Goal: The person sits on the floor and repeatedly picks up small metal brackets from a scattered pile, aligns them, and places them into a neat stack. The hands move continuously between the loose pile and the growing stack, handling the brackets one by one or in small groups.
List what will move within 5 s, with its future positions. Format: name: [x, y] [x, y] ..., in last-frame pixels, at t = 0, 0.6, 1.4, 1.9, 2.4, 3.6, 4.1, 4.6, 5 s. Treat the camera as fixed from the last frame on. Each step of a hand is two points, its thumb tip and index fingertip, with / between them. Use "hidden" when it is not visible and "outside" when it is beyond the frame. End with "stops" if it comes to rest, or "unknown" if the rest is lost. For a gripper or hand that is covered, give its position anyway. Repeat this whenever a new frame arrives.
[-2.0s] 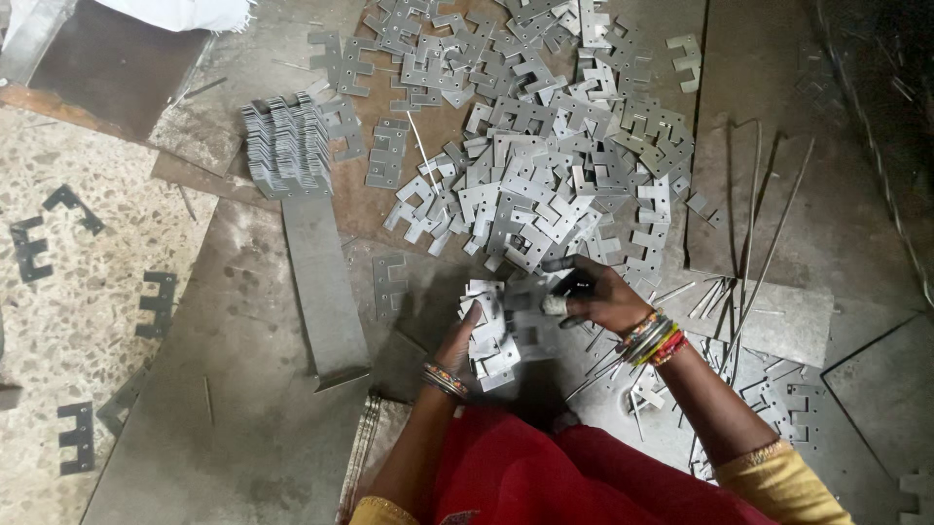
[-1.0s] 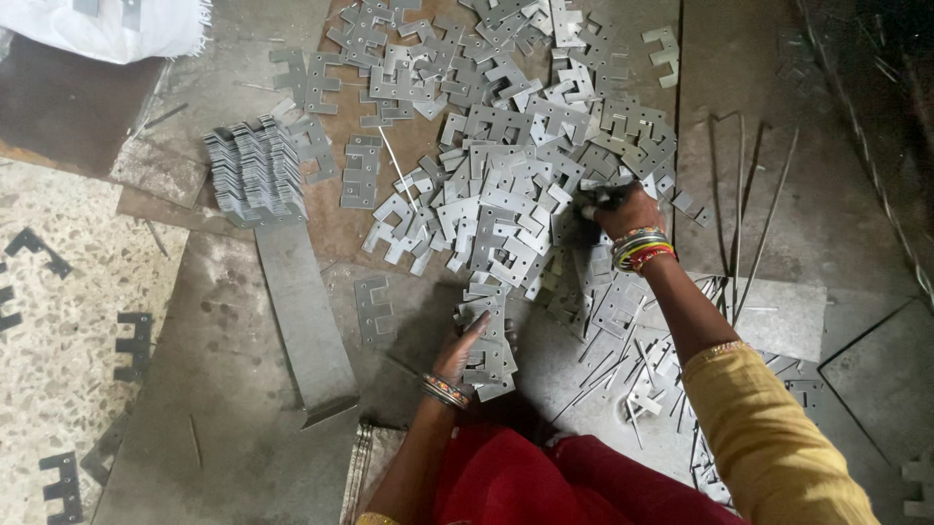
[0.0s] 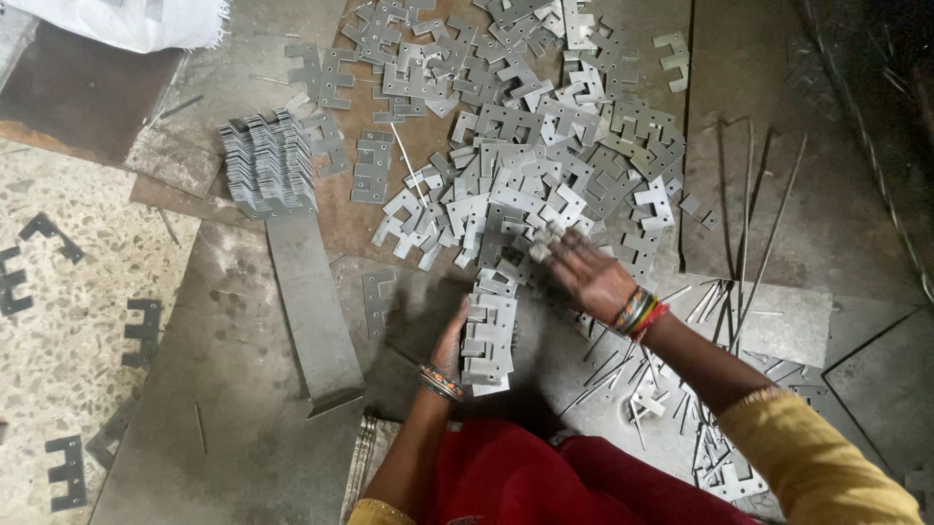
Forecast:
bunch of E-shaped metal brackets: [489, 335] [472, 333] [455, 352] [459, 349] [455, 352] [457, 358] [460, 358] stops
left hand: [465, 301]/[499, 310] [451, 315]/[476, 315] [416, 321]/[458, 320] [437, 336]/[469, 338] [440, 339]/[456, 332] [431, 335]/[461, 335] [437, 334]/[465, 327] [441, 334]/[468, 331] [447, 333]/[467, 329]
right hand: [574, 262]/[543, 248] [541, 297]/[525, 259] [523, 293]/[500, 280] [538, 245]/[526, 236] [512, 258]/[509, 218] [561, 277]/[534, 248] [535, 295]/[505, 275] [541, 259]/[546, 247] [535, 274]/[505, 240]

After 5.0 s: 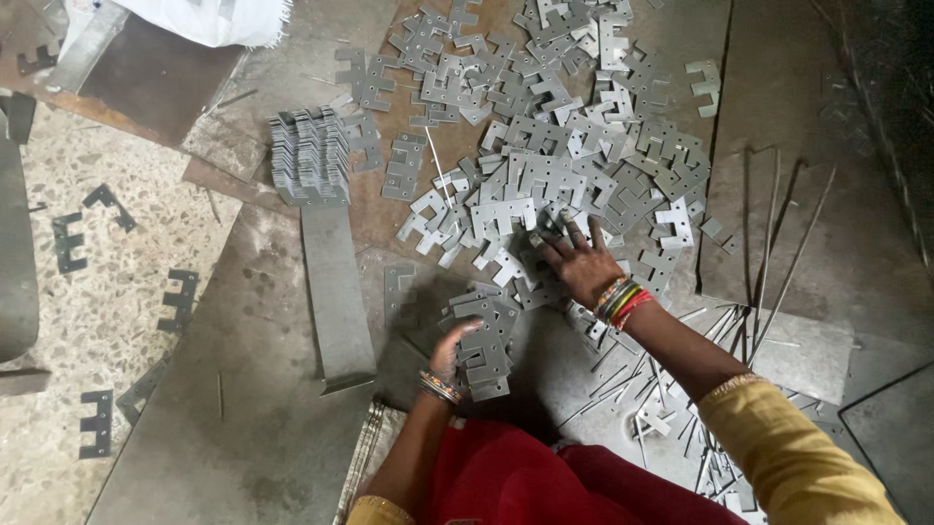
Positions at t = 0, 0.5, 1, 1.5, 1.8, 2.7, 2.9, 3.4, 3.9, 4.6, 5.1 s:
bunch of E-shaped metal brackets: [485, 343] [481, 342] [478, 344] [481, 341] [486, 338] [502, 322] [501, 326] [512, 329] [462, 275] [445, 305] [406, 302]
left hand: [472, 322]/[491, 321] [459, 319]/[482, 317] [437, 320]/[483, 324] [460, 324]/[484, 319] [465, 318]/[482, 307] [481, 304]/[502, 302] [490, 313]/[504, 312] [505, 310]/[523, 305] [472, 255]/[489, 247] [434, 339]/[440, 277] [402, 341]/[413, 280]
right hand: [563, 272]/[537, 236] [557, 300]/[548, 272] [550, 293]/[543, 269] [563, 246]/[580, 223] [578, 243]/[581, 234] [564, 278]/[578, 242] [563, 277]/[572, 255] [561, 319]/[566, 297] [494, 267]/[507, 222] [441, 341]/[450, 330] [402, 328]/[397, 271]

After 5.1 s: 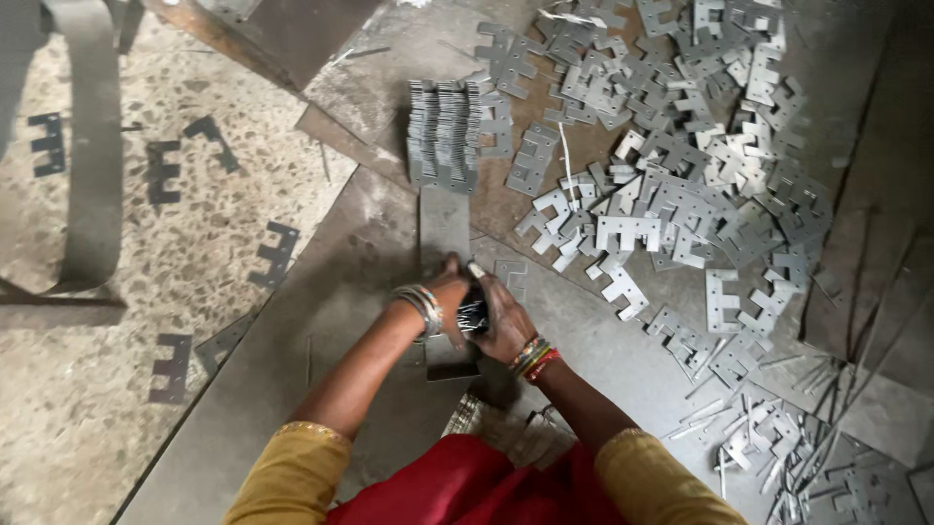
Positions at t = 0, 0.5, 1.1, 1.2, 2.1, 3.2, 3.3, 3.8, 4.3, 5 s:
bunch of E-shaped metal brackets: [471, 308] [455, 294] [457, 288] [457, 282] [465, 274] [456, 199] stops
left hand: [456, 346]/[474, 281] [416, 271]/[434, 253] [442, 256]/[444, 236] [432, 246]/[444, 228] [422, 248]/[440, 225] [440, 191]/[406, 161] [481, 267]/[462, 248] [450, 377]/[450, 370] [533, 302]/[551, 298] [551, 304]/[546, 305]
right hand: [463, 334]/[473, 275] [463, 323]/[484, 253] [462, 320]/[490, 252] [460, 315]/[487, 243] [474, 310]/[501, 235] [524, 225]/[551, 157] [606, 208]/[632, 151] [647, 277]/[671, 224] [660, 343]/[647, 314] [720, 345]/[707, 324]

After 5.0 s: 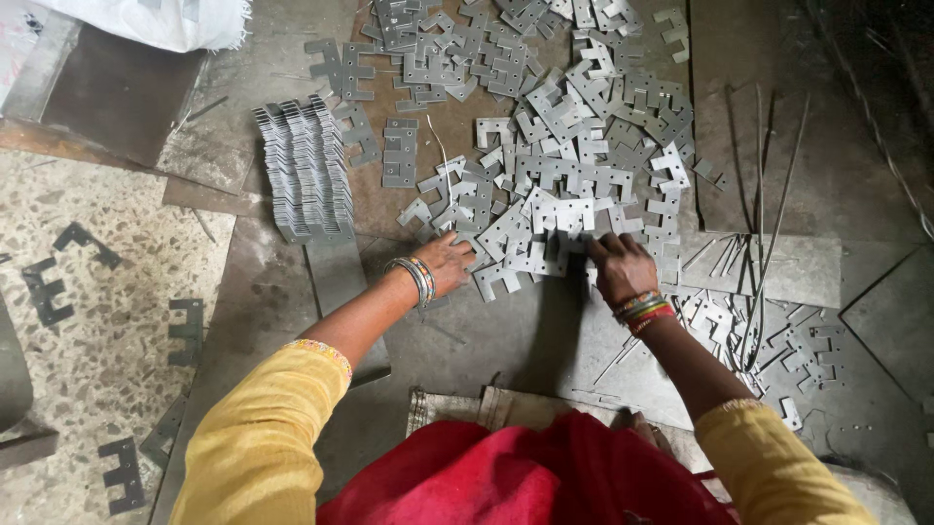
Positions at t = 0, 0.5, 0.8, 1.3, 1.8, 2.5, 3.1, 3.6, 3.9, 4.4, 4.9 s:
bunch of E-shaped metal brackets: hidden hidden hidden [492, 296] [495, 304] [496, 293] [487, 295] [487, 292] [479, 294] [467, 286] [473, 293]
left hand: [452, 280]/[449, 283] [427, 290]/[427, 292] [480, 276]/[462, 250] [497, 291]/[489, 267] [501, 284]/[491, 274] [466, 266]/[488, 266] [479, 271]/[502, 275] [459, 260]/[503, 271] [454, 261]/[492, 269] [434, 253]/[485, 258] [445, 257]/[490, 268]
right hand: [604, 257]/[587, 243] [609, 269]/[603, 259] [566, 283]/[566, 270] [605, 308]/[605, 272] [598, 281]/[603, 270] [546, 279]/[542, 254] [562, 238]/[564, 209] [551, 237]/[548, 212] [570, 193]/[571, 175] [537, 242]/[521, 226] [547, 240]/[518, 212]

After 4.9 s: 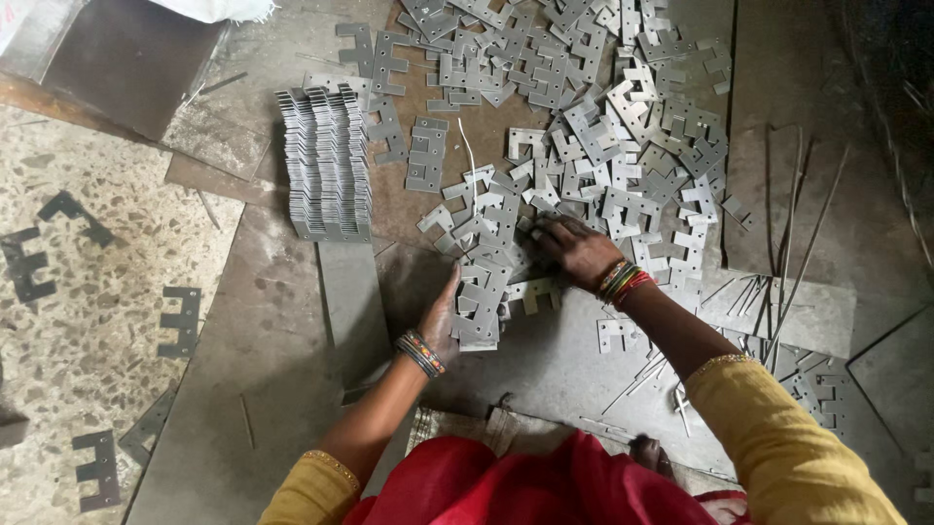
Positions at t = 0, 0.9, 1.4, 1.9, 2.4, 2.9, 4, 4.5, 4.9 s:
bunch of E-shaped metal brackets: [479, 303] [479, 303] [514, 292] [512, 302] [531, 298] [514, 314] [497, 302] [492, 298] [493, 291]
left hand: [455, 264]/[498, 279] [450, 255]/[493, 267] [491, 250]/[530, 259] [499, 258]/[532, 277] [527, 283]/[533, 266] [515, 280]/[530, 292] [491, 272]/[511, 275] [475, 262]/[504, 270] [481, 268]/[501, 270]
right hand: [557, 257]/[531, 225] [565, 294]/[554, 278] [633, 239]/[638, 234] [619, 209]/[633, 189] [598, 278]/[596, 243] [636, 289]/[636, 286] [541, 235]/[575, 225] [540, 228]/[578, 207] [574, 236]/[579, 217]

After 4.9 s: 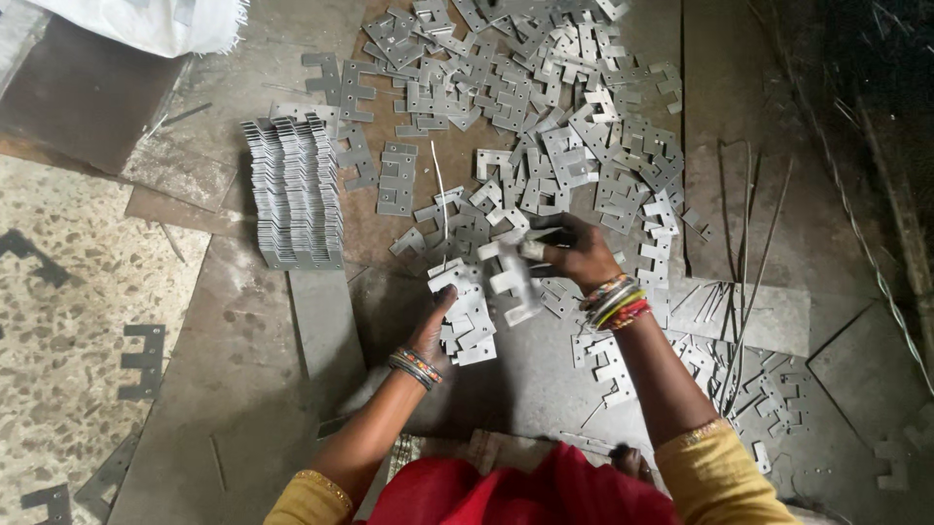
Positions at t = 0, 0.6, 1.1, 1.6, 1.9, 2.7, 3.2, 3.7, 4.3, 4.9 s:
bunch of E-shaped metal brackets: [464, 314] [461, 316] [462, 321] [462, 313] [460, 322] [458, 317] [450, 327] [441, 328] [424, 330] [379, 343]
left hand: [450, 292]/[470, 292] [443, 292]/[461, 287] [419, 280]/[454, 279] [436, 276]/[476, 285] [442, 293]/[478, 307] [441, 289]/[473, 295] [445, 306]/[468, 308] [430, 305]/[452, 306] [417, 318]/[435, 318] [365, 335]/[391, 327]
right hand: [538, 253]/[541, 234] [526, 276]/[529, 249] [581, 294]/[563, 279] [558, 284]/[552, 265] [550, 178]/[567, 143] [541, 278]/[520, 255] [523, 291]/[519, 258] [520, 317]/[499, 293] [514, 259]/[514, 245] [462, 324]/[444, 302]

